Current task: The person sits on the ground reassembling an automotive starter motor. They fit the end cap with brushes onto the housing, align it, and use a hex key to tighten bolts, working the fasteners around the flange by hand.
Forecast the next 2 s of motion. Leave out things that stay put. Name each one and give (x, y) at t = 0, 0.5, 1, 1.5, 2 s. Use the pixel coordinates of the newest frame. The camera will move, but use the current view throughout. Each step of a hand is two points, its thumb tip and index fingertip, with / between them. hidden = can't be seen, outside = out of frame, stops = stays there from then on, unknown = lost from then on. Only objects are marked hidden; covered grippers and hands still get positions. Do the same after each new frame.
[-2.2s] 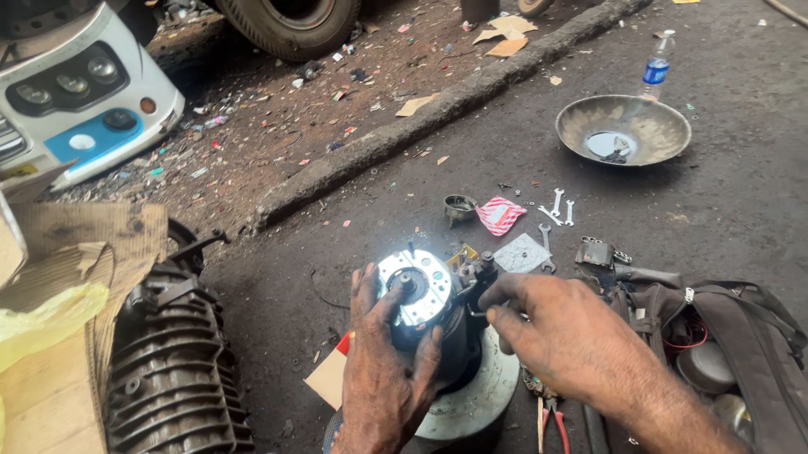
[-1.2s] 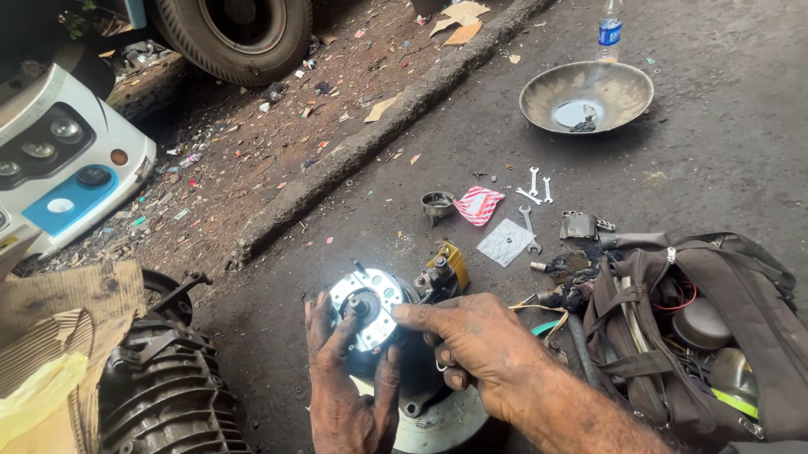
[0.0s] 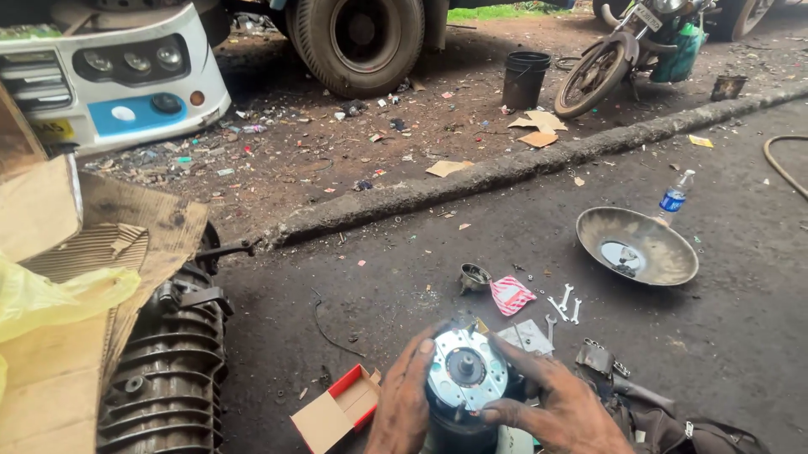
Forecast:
left hand: (425, 342)/(441, 327) (424, 338)/(443, 327) (427, 342)/(444, 330) (426, 338)/(444, 329) (399, 346)/(420, 330)
right hand: (483, 415)/(494, 336) (493, 410)/(497, 345) (488, 418)/(495, 346) (495, 408)/(498, 342) (595, 355)/(590, 323)

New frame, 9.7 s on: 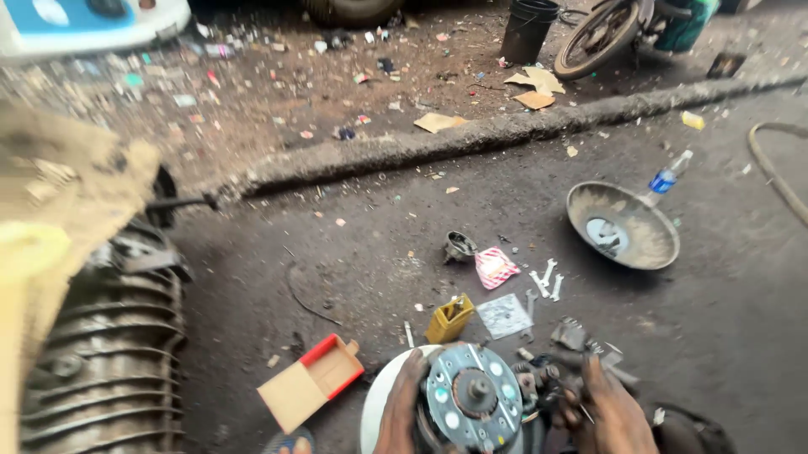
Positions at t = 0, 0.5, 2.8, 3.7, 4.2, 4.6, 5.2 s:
black starter motor with silver brush plate: (472, 410) outside (498, 397) (499, 383) (503, 374) (503, 374) (524, 375)
left hand: (442, 418)/(415, 363) (460, 354)/(462, 343) outside/(322, 446) outside/(320, 442) (322, 452)/(313, 435) outside outside/(426, 416)

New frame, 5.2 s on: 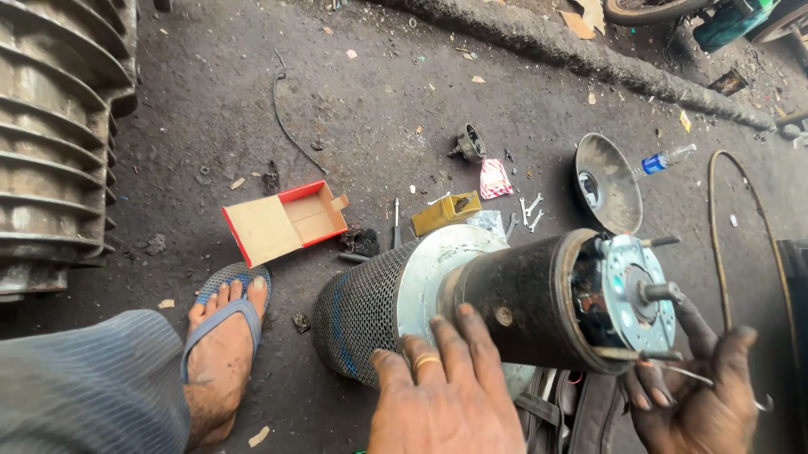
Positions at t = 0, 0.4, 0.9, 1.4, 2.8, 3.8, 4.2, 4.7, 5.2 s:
black starter motor with silver brush plate: (555, 303) (554, 296) (493, 274) (433, 248) (413, 255) (389, 233) (340, 201) (366, 220) (428, 263)
thin bent metal hook tool: (707, 381) (671, 355) hidden hidden (509, 423) (490, 409) (487, 408) (484, 406) (503, 424)
left hand: (489, 381)/(459, 305) (543, 420)/(454, 282) (570, 386)/(482, 236) (519, 359)/(481, 240) (479, 358)/(463, 285) (451, 335)/(442, 253) (351, 298)/(386, 255) (392, 325)/(412, 264) (503, 370)/(488, 272)
right hand: (760, 342)/(671, 307) (678, 304)/(618, 290) (610, 288)/(556, 307) (553, 327)/(501, 310) (484, 389)/(524, 337) (474, 383)/(514, 324) (460, 364)/(473, 317) (467, 378)/(500, 330) (488, 392)/(516, 338)

